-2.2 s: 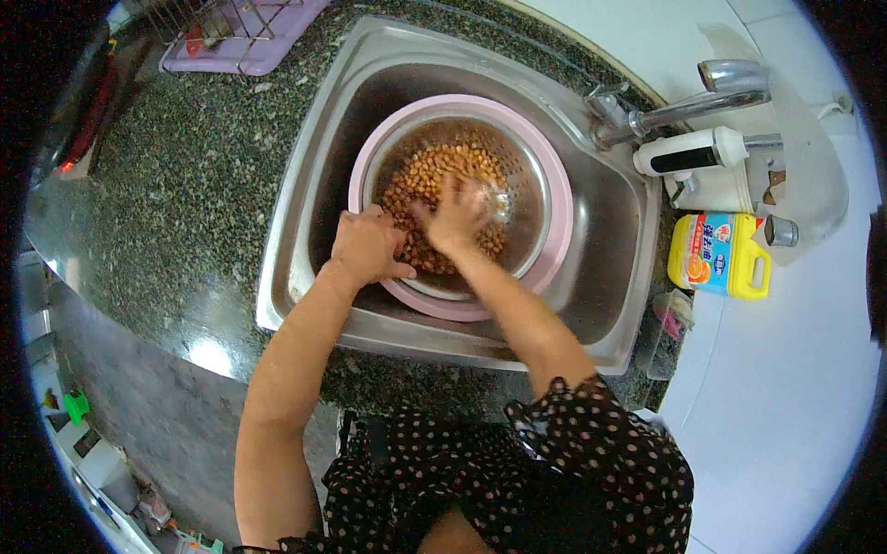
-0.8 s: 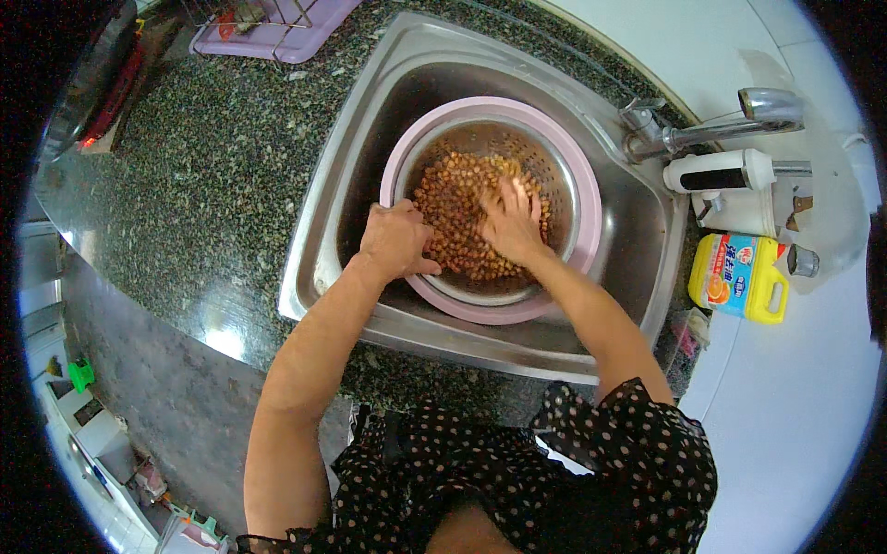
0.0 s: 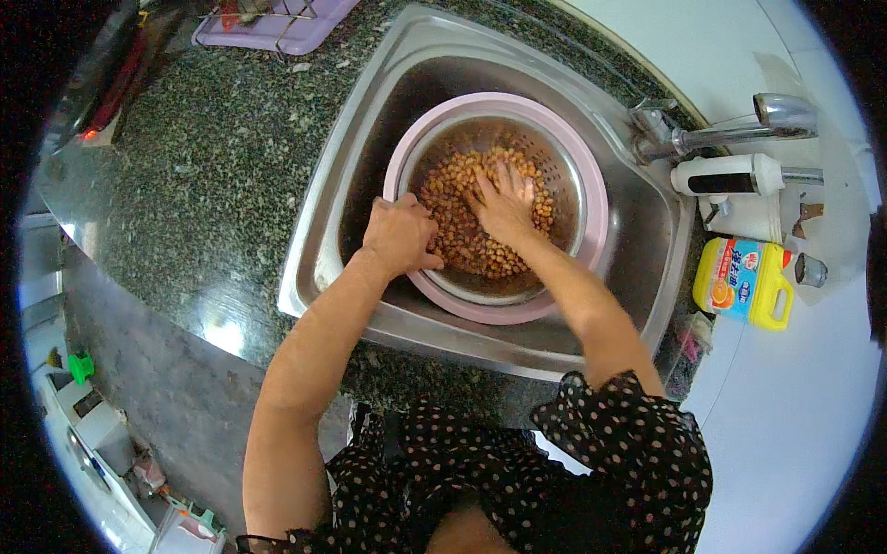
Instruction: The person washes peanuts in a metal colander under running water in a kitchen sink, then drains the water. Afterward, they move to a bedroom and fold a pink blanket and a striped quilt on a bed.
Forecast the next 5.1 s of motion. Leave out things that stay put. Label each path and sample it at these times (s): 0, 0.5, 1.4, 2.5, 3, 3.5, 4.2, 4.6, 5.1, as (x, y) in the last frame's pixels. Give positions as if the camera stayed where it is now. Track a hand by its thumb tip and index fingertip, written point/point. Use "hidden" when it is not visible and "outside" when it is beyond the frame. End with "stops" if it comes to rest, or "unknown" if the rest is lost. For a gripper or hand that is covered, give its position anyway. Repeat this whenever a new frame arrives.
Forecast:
metal colander: (492, 208) (484, 204) (489, 202) (485, 206) (493, 204) (543, 180) (551, 146) (537, 144) (515, 155)
pile of peanuts: (481, 212) (480, 195) (479, 203) (474, 211) (483, 212) (521, 192) (514, 160) (495, 156) (502, 156)
left hand: (433, 265)/(419, 237) (433, 262)/(418, 236) (431, 260)/(418, 234) (401, 219)/(384, 174) (402, 199)/(375, 172) (461, 215)/(462, 192) (424, 207)/(417, 129) (398, 195)/(408, 153) (357, 245)/(358, 187)
right hand: (471, 214)/(471, 177) (474, 243)/(469, 220) (483, 219)/(495, 188) (555, 220)/(562, 203) (570, 213)/(573, 200) (640, 203)/(638, 190) (555, 332)/(563, 323) (560, 336)/(566, 330) (564, 333)/(571, 324)

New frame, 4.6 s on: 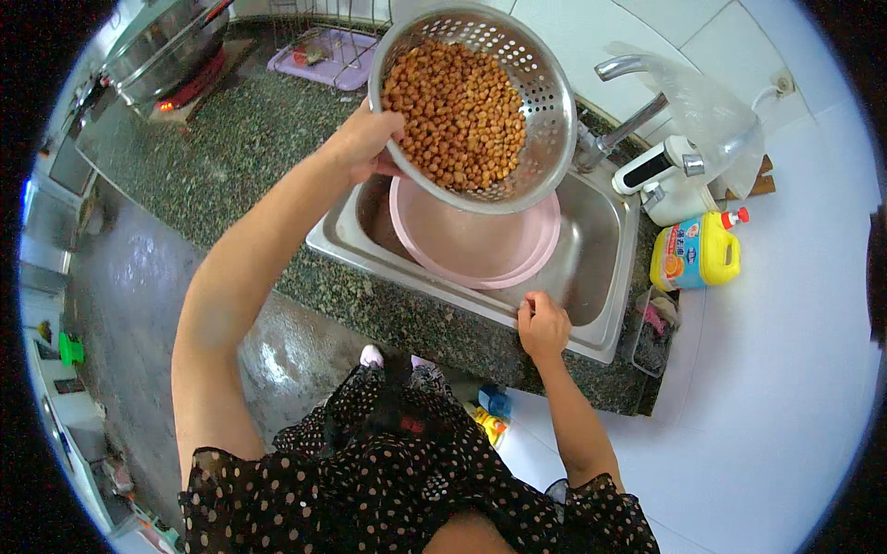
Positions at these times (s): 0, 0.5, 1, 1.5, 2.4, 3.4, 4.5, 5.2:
metal colander: (473, 108) (471, 134) (478, 151) (465, 170) (478, 169) (467, 159) (417, 120) (419, 120)
pile of peanuts: (453, 115) (464, 135) (469, 142) (465, 195) (469, 184) (469, 175) (425, 133) (427, 134)
pink plastic basin: (475, 219) (475, 219) (475, 219) (475, 219) (475, 219) (475, 219) (508, 198) (579, 189)
left hand: (407, 126)/(413, 116) (376, 176)/(381, 155) (396, 190)/(400, 153) (397, 202)/(398, 192) (410, 205)/(412, 201) (401, 213)/(406, 200) (381, 193)/(382, 180) (384, 192)/(384, 177)
right hand: (526, 303)/(531, 299) (529, 299)/(535, 294) (523, 212)/(528, 207) (524, 203)/(531, 196) (535, 210)/(541, 206) (550, 260)/(557, 255) (569, 204)/(577, 197) (641, 221)/(652, 208)

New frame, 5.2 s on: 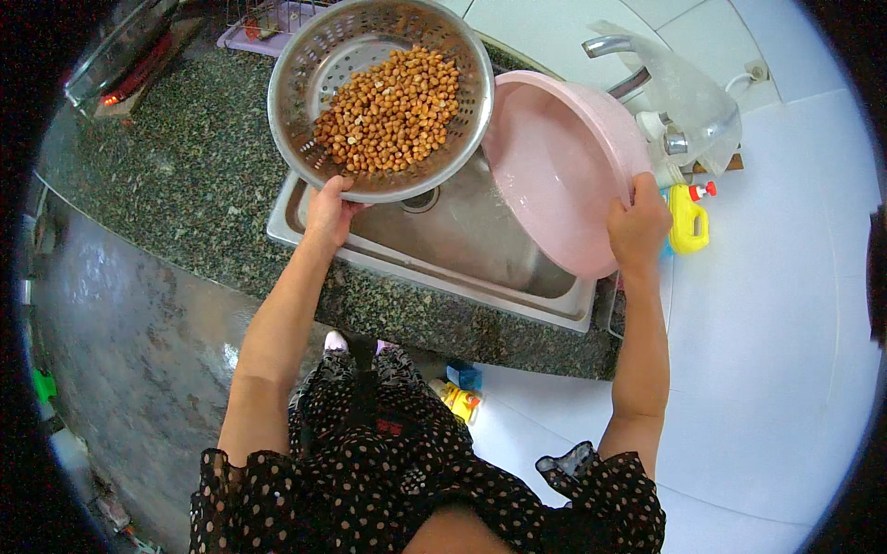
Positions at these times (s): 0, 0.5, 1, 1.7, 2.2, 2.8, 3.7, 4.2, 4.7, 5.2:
metal colander: (381, 98) (382, 99) (383, 100) (382, 100) (382, 99) (383, 100) (382, 101) (385, 99) (416, 48) (417, 26)
pile of peanuts: (389, 112) (390, 113) (390, 115) (390, 114) (389, 114) (390, 114) (390, 115) (390, 113) (409, 76) (409, 61)
pink plastic basin: (565, 173) (568, 180) (570, 182) (571, 182) (571, 180) (571, 179) (544, 173) (441, 195) stops
left hand: (348, 179)/(344, 161) (348, 179)/(347, 162) (347, 179)/(348, 161) (347, 179)/(346, 163) (347, 178)/(346, 163) (348, 178)/(347, 161) (349, 180)/(345, 162) (350, 181)/(348, 162) (355, 117)/(352, 100) (339, 97)/(338, 76)
right hand: (619, 199)/(630, 187) (629, 204)/(639, 195) (631, 204)/(642, 197) (632, 202)/(643, 197) (631, 200)/(642, 194) (628, 199)/(640, 191) (616, 200)/(626, 194) (497, 231)/(506, 230) (490, 289)/(492, 281) (486, 291)/(488, 284)

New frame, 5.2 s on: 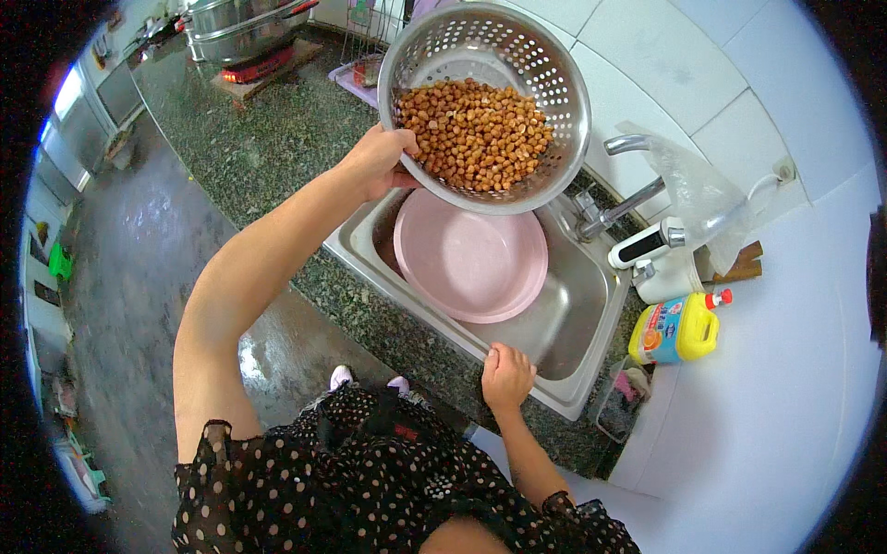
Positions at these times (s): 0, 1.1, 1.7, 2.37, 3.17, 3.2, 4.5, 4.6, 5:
metal colander: (484, 108) (450, 226) (452, 237) (465, 252) (464, 251) (464, 250) (501, 233) (463, 218) (232, 174)
pile of peanuts: (473, 134) (443, 255) (459, 259) (467, 265) (465, 259) (466, 259) (490, 244) (450, 230) (227, 191)
left hand: (415, 147)/(419, 132) (388, 245)/(396, 231) (429, 285)/(452, 291) (415, 271)/(434, 266) (412, 262)/(429, 256) (413, 274)/(431, 268) (255, 350)/(256, 339) (244, 371)/(245, 366) (173, 403)/(176, 404)
right hand: (494, 352)/(497, 347) (489, 287)/(483, 275) (484, 307)/(486, 285) (499, 318)/(497, 300) (502, 317)/(499, 296) (502, 317)/(499, 296) (534, 312)/(531, 302) (500, 301)/(495, 297) (249, 219)/(262, 200)

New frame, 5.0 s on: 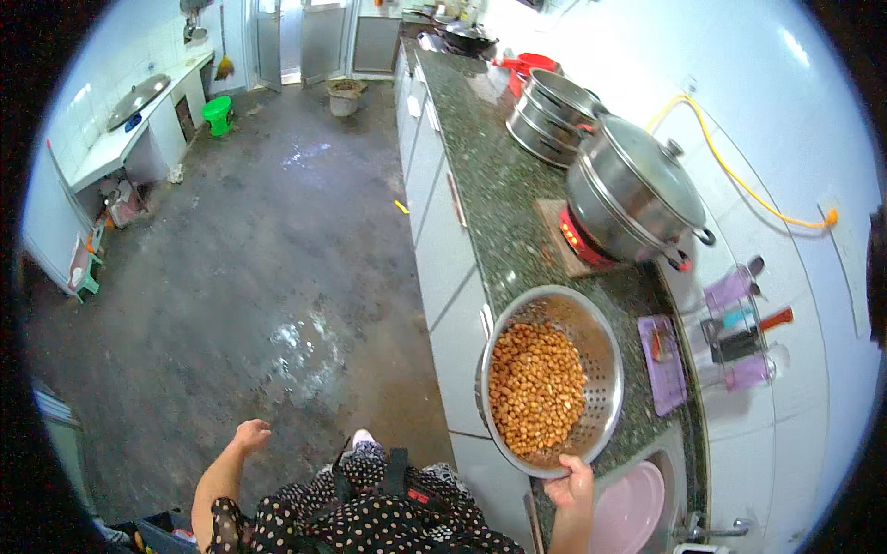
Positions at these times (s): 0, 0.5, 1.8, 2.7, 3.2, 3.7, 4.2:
metal colander: (550, 381) (439, 181) (426, 45) hidden hidden hidden hidden
pile of peanuts: (535, 389) (430, 192) (425, 52) hidden hidden hidden hidden
left hand: (269, 434)/(267, 429) (218, 409)/(217, 408) (322, 309)/(322, 316) (177, 299)/(184, 314) (229, 308)/(240, 317) (194, 376)/(201, 385) (116, 451)/(122, 459)
right hand: (561, 458)/(563, 431) (472, 228)/(469, 219) (402, 68)/(403, 72) (244, 115)/(245, 116) (187, 171)/(188, 173) (141, 247)/(143, 250) (101, 305)/(103, 302)

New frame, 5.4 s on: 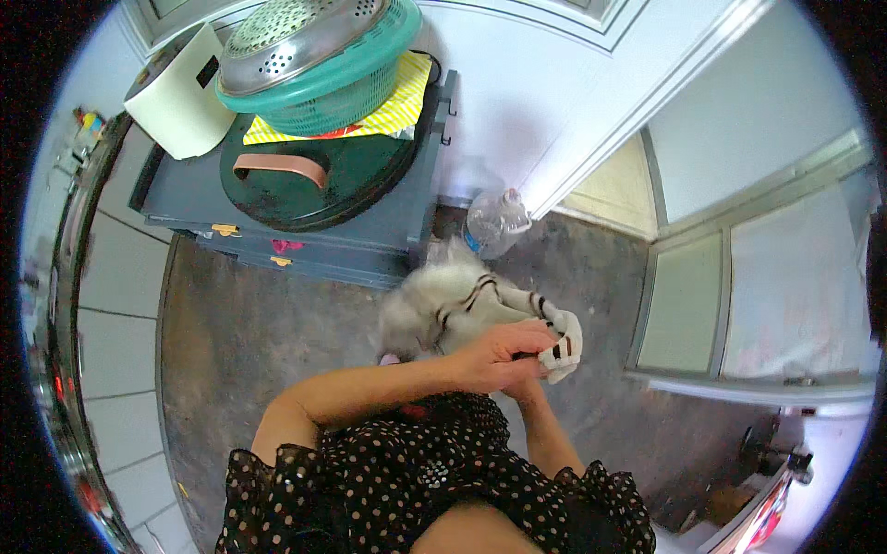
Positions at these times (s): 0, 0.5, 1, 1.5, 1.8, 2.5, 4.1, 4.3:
white towel with dark stripes: (478, 307) (522, 232) (505, 223) (482, 195) (472, 168) (476, 207) hidden hidden
left hand: (529, 357)/(543, 341) (465, 171)/(469, 167) (465, 159)/(470, 159) (521, 192)/(513, 167) (415, 293)/(409, 284) (365, 433)/(364, 431) (368, 453)/(364, 448) (352, 469)/(349, 462)
right hand: (484, 360)/(489, 337) (550, 240)/(551, 230) (581, 185)/(582, 184) (518, 172)/(503, 166) (479, 121)/(476, 114) (492, 183)/(491, 178) (579, 187)/(584, 189) (543, 345)/(545, 348)

